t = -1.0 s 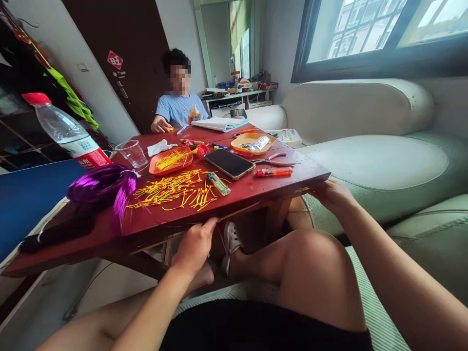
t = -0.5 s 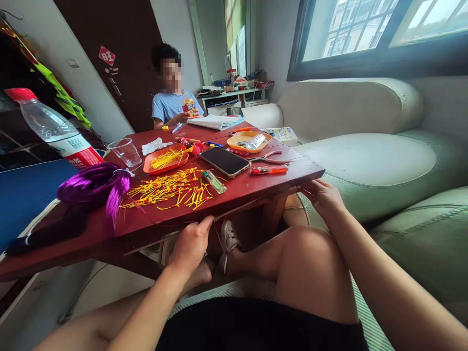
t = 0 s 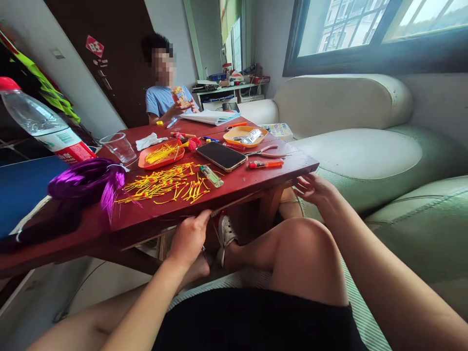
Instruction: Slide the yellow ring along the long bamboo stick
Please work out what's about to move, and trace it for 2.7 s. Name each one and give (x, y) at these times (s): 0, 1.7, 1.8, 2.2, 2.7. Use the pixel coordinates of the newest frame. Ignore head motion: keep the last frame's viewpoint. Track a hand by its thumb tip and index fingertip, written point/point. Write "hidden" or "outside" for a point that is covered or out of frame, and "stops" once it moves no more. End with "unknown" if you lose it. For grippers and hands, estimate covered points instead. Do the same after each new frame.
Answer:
long thin bamboo stick: (225, 207) (198, 226) stops
left hand: (206, 219)/(211, 215) (169, 247)/(177, 241) (169, 249)/(178, 242) stops

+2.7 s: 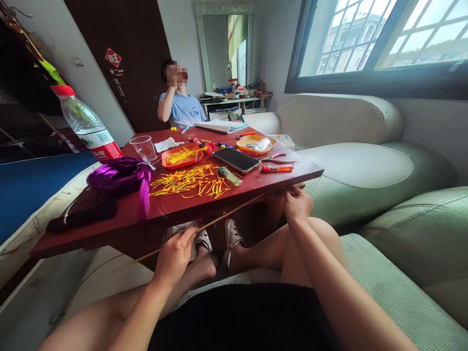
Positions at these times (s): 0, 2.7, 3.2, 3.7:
long thin bamboo stick: (214, 221) hidden hidden (125, 283)
coil of shiny purple thread: (121, 178) (126, 194) (122, 194) (122, 197)
left hand: (194, 235)/(200, 231) (90, 302)/(105, 278) (134, 220)/(123, 200) (95, 234)/(110, 222)

